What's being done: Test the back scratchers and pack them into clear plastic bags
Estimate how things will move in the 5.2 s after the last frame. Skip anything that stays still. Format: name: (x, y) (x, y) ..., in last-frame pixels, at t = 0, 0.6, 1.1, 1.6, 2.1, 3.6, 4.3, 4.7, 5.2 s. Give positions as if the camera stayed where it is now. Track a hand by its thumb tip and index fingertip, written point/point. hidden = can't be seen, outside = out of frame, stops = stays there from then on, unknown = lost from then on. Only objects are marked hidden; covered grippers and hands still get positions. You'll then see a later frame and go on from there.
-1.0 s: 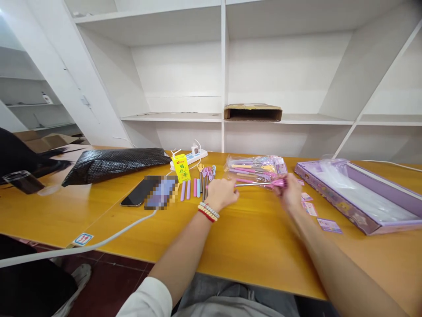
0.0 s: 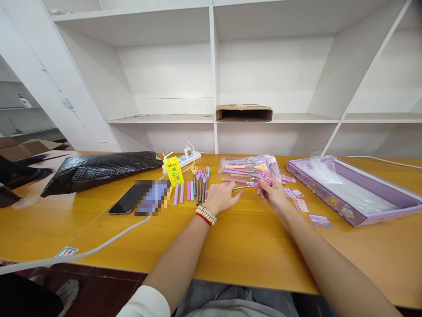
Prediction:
pink telescopic back scratcher: (243, 187) (245, 178) (242, 178) (241, 179) (256, 181) (242, 190) (247, 192) (246, 194) (243, 201)
left hand: (239, 191)/(233, 191) (188, 178)/(188, 179) (187, 176)/(187, 176) (186, 176)/(188, 174) (209, 184)/(207, 181) (236, 195)/(221, 193) (241, 194)/(235, 194) (238, 198)/(234, 196) (239, 200)/(239, 199)
right hand: (261, 181)/(262, 187) (356, 170)/(350, 183) (344, 174)/(340, 177) (349, 179)/(344, 178) (345, 175)/(334, 168) unknown

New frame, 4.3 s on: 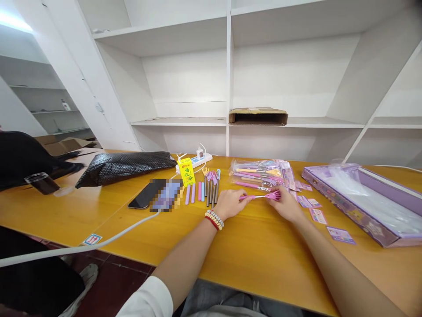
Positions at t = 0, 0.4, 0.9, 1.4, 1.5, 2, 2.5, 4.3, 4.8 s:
pink telescopic back scratcher: (258, 196) (257, 198) (254, 205) (255, 204) (252, 202) (241, 208) (239, 206) (236, 208) (254, 208)
clear plastic bag: hidden hidden hidden hidden hidden hidden hidden (289, 178) (279, 191)
left hand: (253, 198)/(246, 198) (249, 201)/(245, 199) (250, 204)/(249, 203) (254, 209)/(253, 207) (251, 206)/(251, 201) (248, 203)/(242, 198) (244, 200)/(237, 201) (241, 199)/(235, 204) (258, 200)/(253, 207)
right hand: (269, 198)/(270, 191) (268, 201)/(268, 193) (261, 206)/(260, 206) (263, 202)/(260, 198) (267, 198)/(264, 192) (306, 195)/(307, 195) (306, 200)/(307, 199) (282, 180)/(285, 186) unknown

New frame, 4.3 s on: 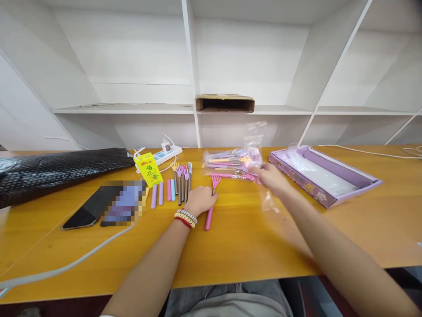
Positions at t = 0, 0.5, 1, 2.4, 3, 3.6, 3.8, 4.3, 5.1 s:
pink telescopic back scratcher: (212, 203) (229, 200) (238, 196) (239, 199) (242, 194) (232, 188) (233, 187) (239, 188) (223, 182)
clear plastic bag: (259, 166) (251, 179) (241, 194) (215, 168) (217, 169) (205, 166) (204, 166) (204, 172) (200, 170)
left hand: (215, 193)/(210, 198) (232, 191)/(228, 199) (236, 195)/(236, 194) (220, 180)/(217, 176) (221, 181)/(214, 171) (211, 175)/(203, 169) (211, 174)/(195, 166) (221, 178)/(218, 176) (218, 178)/(213, 177)

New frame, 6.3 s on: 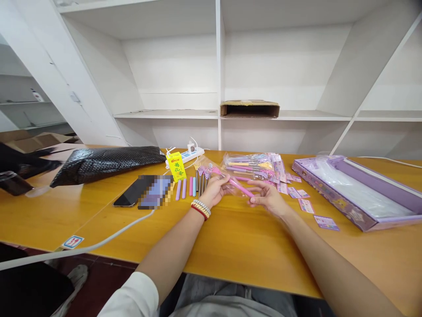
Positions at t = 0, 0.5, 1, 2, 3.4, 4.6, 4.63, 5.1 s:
pink telescopic back scratcher: (232, 181) (229, 180) (229, 179) (231, 173) (245, 171) (250, 169) (250, 169) (246, 173)
clear plastic bag: (228, 179) (228, 179) (228, 179) (228, 170) (247, 165) (253, 163) (253, 163) (253, 169)
left hand: (231, 177)/(230, 178) (239, 183)/(239, 187) (242, 185)/(241, 186) (243, 186)/(240, 181) (249, 196)/(249, 187) (248, 192)/(247, 194) (248, 192)/(247, 193) (230, 187)/(235, 185)
right hand: (251, 201)/(247, 184) (244, 201)/(240, 188) (248, 201)/(243, 187) (244, 196)/(246, 199) (248, 191)/(250, 200) (247, 192)/(251, 207) (247, 192)/(251, 207) (264, 179)/(266, 188)

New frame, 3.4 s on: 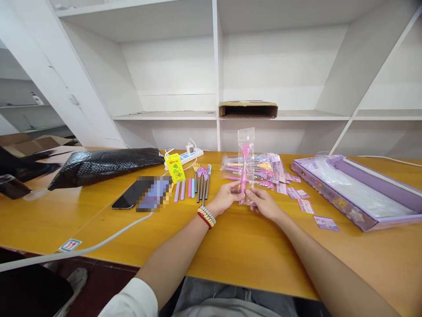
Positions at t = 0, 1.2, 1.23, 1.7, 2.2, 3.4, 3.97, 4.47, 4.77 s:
pink telescopic back scratcher: (244, 172) (249, 169) (249, 169) (244, 174) (248, 179) (249, 186) stops
clear plastic bag: (246, 166) (252, 164) (251, 164) (252, 169) (253, 177) (254, 187) stops
small purple label card: hidden hidden hidden hidden hidden (301, 177) (278, 179) stops
left hand: (248, 197)/(248, 187) (247, 193)/(246, 195) (247, 193)/(246, 194) (229, 188)/(234, 186) (229, 188)/(232, 187) (230, 193)/(232, 194) (229, 195)/(232, 195) (230, 194)/(234, 193) (228, 192)/(232, 189)
right hand: (246, 192)/(249, 201) (246, 193)/(250, 208) (246, 193)/(251, 208) (263, 180)/(265, 189) unknown

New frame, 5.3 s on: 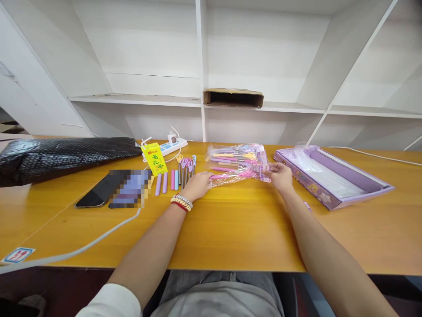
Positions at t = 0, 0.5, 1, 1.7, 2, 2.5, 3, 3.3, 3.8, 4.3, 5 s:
right hand: (263, 171)/(268, 166) (266, 171)/(264, 165) (264, 169)/(270, 167) (260, 173)/(260, 173) stops

